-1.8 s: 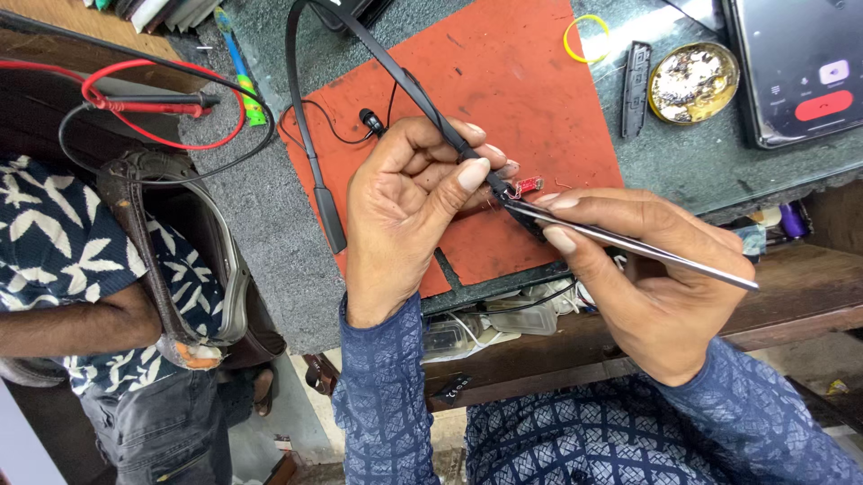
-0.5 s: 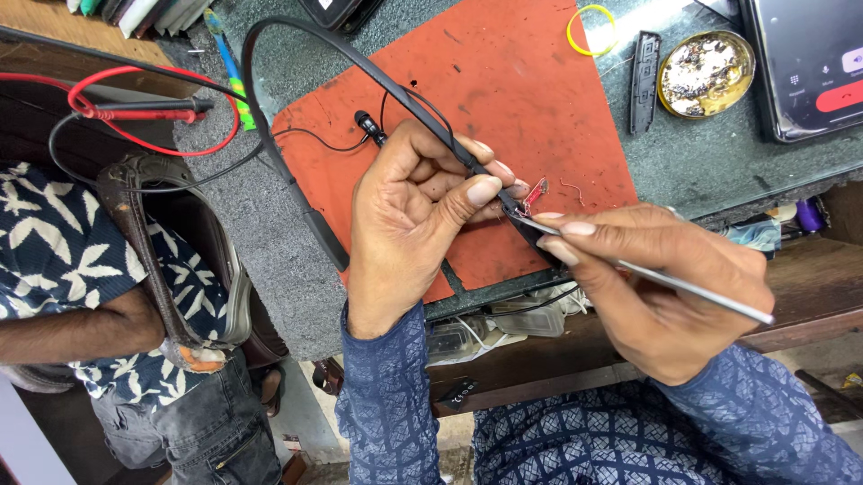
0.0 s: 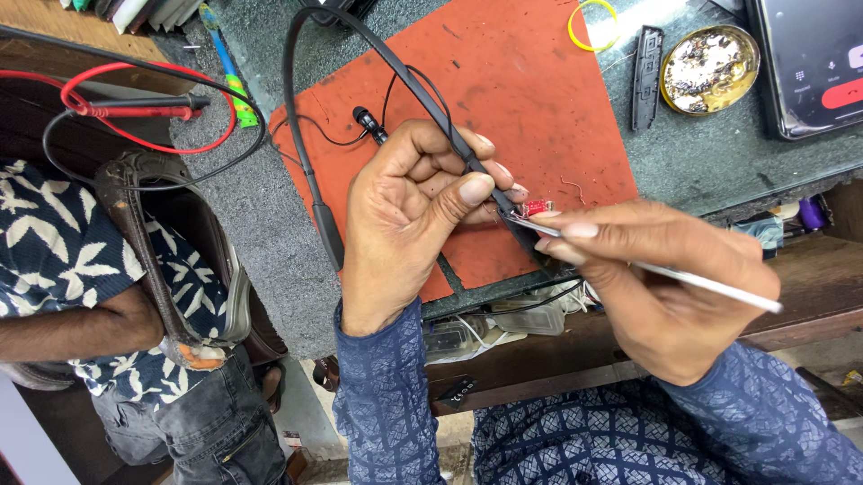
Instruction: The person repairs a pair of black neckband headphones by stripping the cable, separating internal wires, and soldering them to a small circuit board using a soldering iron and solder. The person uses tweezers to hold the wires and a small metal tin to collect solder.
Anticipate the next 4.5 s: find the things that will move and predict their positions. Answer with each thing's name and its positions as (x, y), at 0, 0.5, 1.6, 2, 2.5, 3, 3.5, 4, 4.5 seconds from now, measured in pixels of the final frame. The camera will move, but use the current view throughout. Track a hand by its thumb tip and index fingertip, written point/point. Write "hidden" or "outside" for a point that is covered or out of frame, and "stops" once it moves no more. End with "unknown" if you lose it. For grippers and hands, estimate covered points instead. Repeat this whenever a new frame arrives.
black neckband headphones: (356, 27) (381, 25) (444, 40) (452, 47) (451, 49) (450, 54) (451, 60) (442, 60) (400, 58)
metal tweezers: (650, 267) (639, 284) (606, 237) (562, 253) (540, 248) (534, 243) (540, 240) (546, 232) (605, 284)
left hand: (482, 180)/(477, 151) (480, 182)/(483, 140) (489, 193)/(507, 138) (496, 197)/(513, 144) (499, 197)/(509, 153) (497, 192)/(506, 155) (498, 188)/(506, 155) (487, 185)/(500, 145) (477, 187)/(479, 155)
right hand: (573, 245)/(579, 227) (569, 261)/(578, 240) (636, 301)/(580, 228) (612, 267)/(578, 240) (620, 276)/(574, 247) (600, 259)/(572, 221) (600, 258)/(583, 222) (568, 249)/(565, 240) (611, 255)/(585, 204)

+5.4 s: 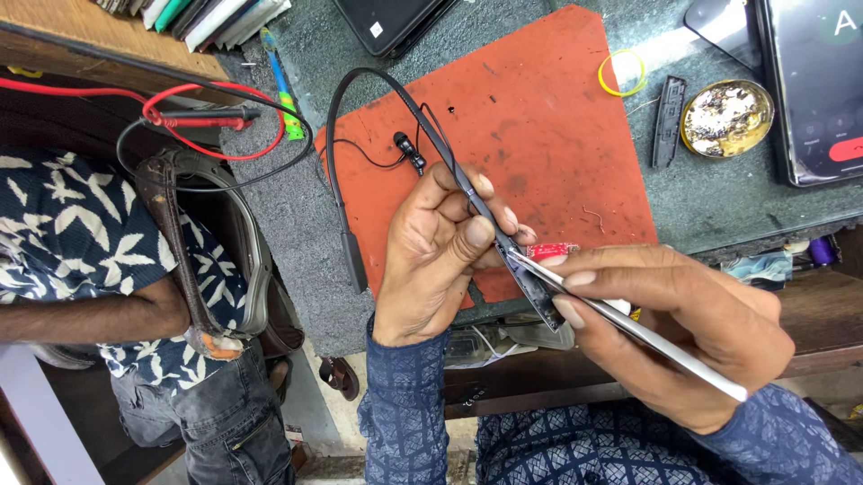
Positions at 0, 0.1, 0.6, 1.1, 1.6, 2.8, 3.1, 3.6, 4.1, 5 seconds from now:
black neckband headphones: (391, 82) (392, 83) (389, 89) (386, 90) (368, 105) (352, 167) (334, 186) (339, 191) (380, 175) (365, 187)
metal tweezers: (628, 326) (632, 327) (634, 325) (636, 328) (635, 329) (614, 352) (611, 373) (521, 314) (583, 345) (597, 383)
left hand: (486, 220)/(482, 191) (487, 222)/(484, 190) (493, 226)/(486, 193) (493, 230)/(486, 196) (495, 230)/(481, 199) (482, 254)/(484, 239) (469, 266)/(463, 258) (460, 274)/(458, 265) (456, 307)/(442, 206) (442, 339)/(427, 286)
right hand: (568, 303)/(586, 270) (574, 312)/(596, 281) (575, 306)/(600, 280) (577, 308)/(604, 289) (575, 306)/(600, 285) (550, 312)/(559, 289) (537, 327)/(541, 305) (513, 328)/(529, 322) (548, 298)/(546, 289) (552, 353)/(541, 334)

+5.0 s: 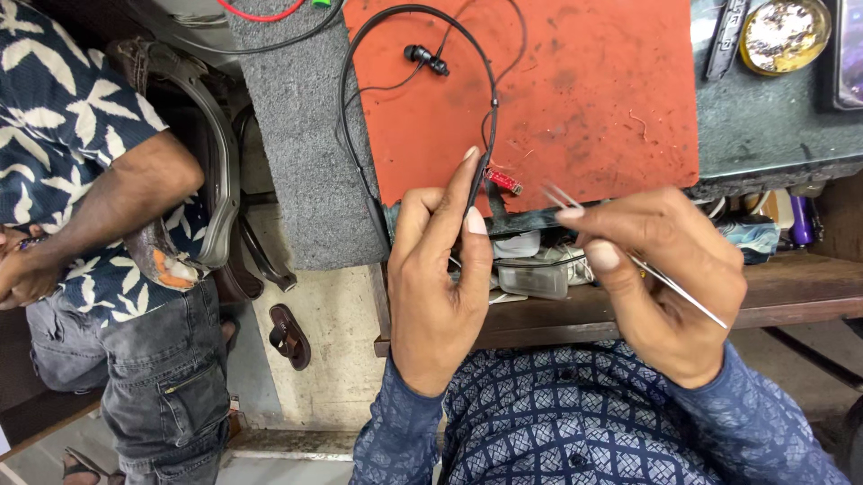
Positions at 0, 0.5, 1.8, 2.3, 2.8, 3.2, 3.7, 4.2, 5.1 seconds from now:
black neckband headphones: (429, 11) (487, 42) (633, 119) (639, 120) (644, 134) (635, 125) (644, 137) (629, 141) (639, 149)
metal tweezers: (641, 264) (574, 215) (530, 225) (528, 229) (529, 232) (549, 223) (523, 225) (534, 223) (516, 218)
left hand: (476, 215)/(471, 152) (455, 216)/(458, 186) (439, 189)/(461, 183) (444, 187)/(465, 183) (450, 191)/(461, 194) (455, 183)/(471, 184) (448, 184)/(464, 185) stops
right hand: (593, 237)/(585, 215) (580, 228)/(591, 185) (582, 249)/(562, 213) (586, 253)/(557, 219) (599, 255)/(552, 230) (576, 242)/(579, 223) (596, 236)/(554, 210) (565, 231)/(558, 225) (567, 241)/(535, 204)

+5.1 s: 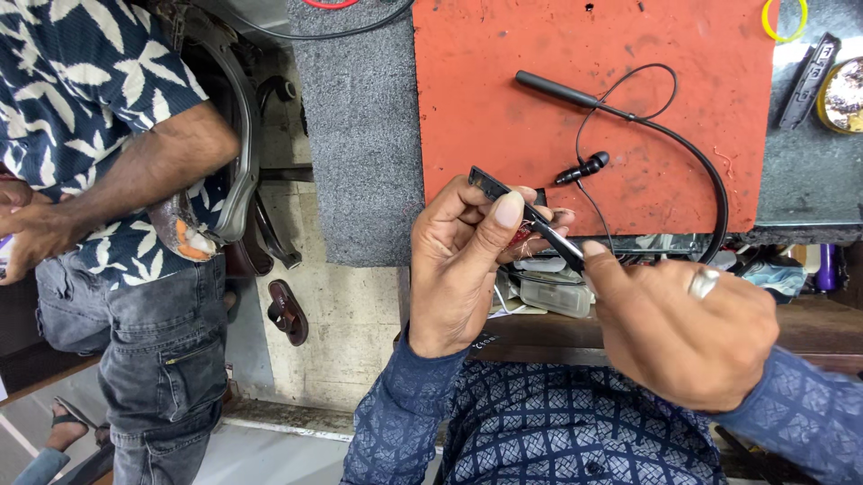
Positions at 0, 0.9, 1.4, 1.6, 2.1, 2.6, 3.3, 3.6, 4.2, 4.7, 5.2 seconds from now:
black neckband headphones: (723, 202) (706, 223) (716, 218) (592, 307) (578, 295) (588, 301) (580, 314) (587, 307) (584, 313) (579, 321) (585, 334)
metal tweezers: (570, 248) (566, 236) (572, 241) (575, 241) (607, 278) (574, 256) (563, 259) (605, 279) (572, 269) (557, 253) (561, 254)
left hand: (506, 203)/(520, 206) (502, 197)/(515, 202) (500, 194)/(512, 202) (503, 196)/(516, 201) (507, 216)/(529, 209) (511, 223)/(529, 227) (518, 228)/(534, 230) (515, 224)/(525, 227) (510, 229)/(522, 226) (497, 216)/(511, 218) (498, 217)/(510, 221)
right hand: (620, 279)/(595, 237) (615, 264)/(590, 230) (598, 256)/(596, 250) (611, 247)/(586, 254) (590, 268)/(607, 244) (640, 279)/(607, 237) (590, 275)/(588, 269) (602, 276)/(614, 246) (594, 293)/(604, 284) (591, 262)/(574, 278) (600, 269)/(598, 254)

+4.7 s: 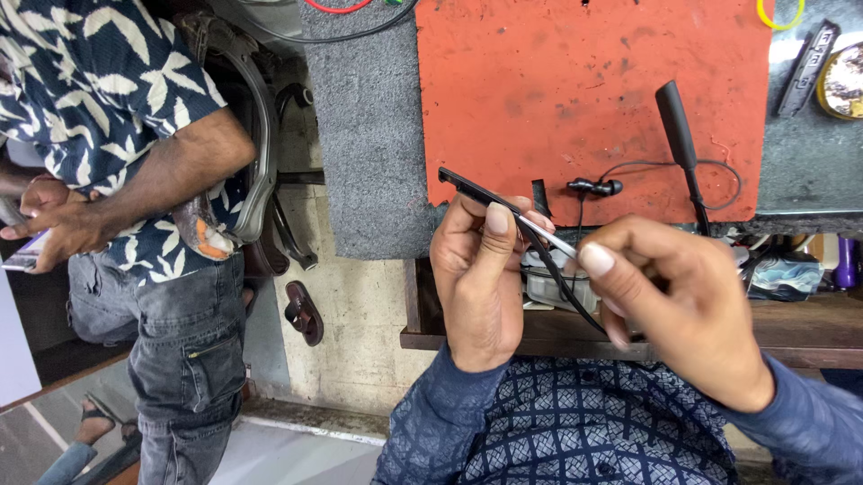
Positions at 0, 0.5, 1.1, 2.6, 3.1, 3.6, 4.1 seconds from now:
black neckband headphones: (580, 310) (585, 323) (578, 307) (569, 309) (562, 315) (593, 323) (625, 334)
metal tweezers: (560, 245) (562, 244) (550, 232) (556, 238) (539, 237) (568, 244) (585, 248)
left hand: (498, 208)/(512, 210) (498, 208)/(511, 213) (492, 207)/(509, 210) (486, 204)/(494, 207) (480, 201)/(495, 204) (476, 200)/(506, 175) (510, 187)/(511, 191)
right hand: (593, 253)/(577, 269) (600, 258)/(598, 244) (583, 249)/(579, 250) (605, 261)/(598, 218) (565, 260)/(553, 269) (608, 262)/(572, 282) (621, 259)/(580, 260)

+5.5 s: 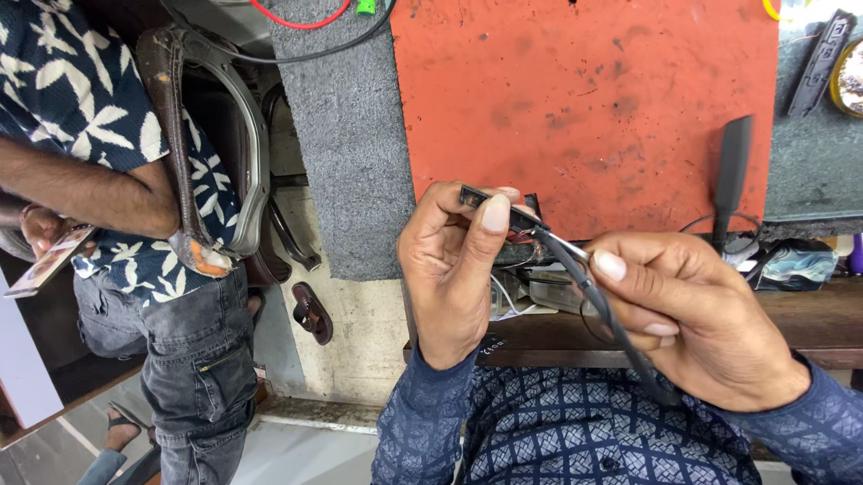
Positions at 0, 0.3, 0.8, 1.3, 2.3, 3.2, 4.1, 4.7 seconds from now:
black neckband headphones: (636, 361) (623, 344) (638, 342) (623, 340) (616, 327) (612, 320) (618, 321) (618, 337)
metal tweezers: (573, 251) (578, 247) (582, 225) (567, 218) (565, 215) (559, 213) (578, 217) (574, 238)
left hand: (494, 208)/(493, 208) (496, 206)/(495, 209) (493, 226)/(463, 182) (507, 223)/(512, 200) (519, 216)/(522, 200) (515, 202)/(518, 199) (485, 211)/(434, 166) (493, 196)/(494, 186)
right hand: (614, 258)/(574, 279) (611, 270)/(594, 238) (628, 247)/(610, 211) (615, 235)/(589, 199) (623, 231)/(588, 195) (626, 242)/(589, 195) (616, 229)/(608, 203) (618, 255)/(609, 220)

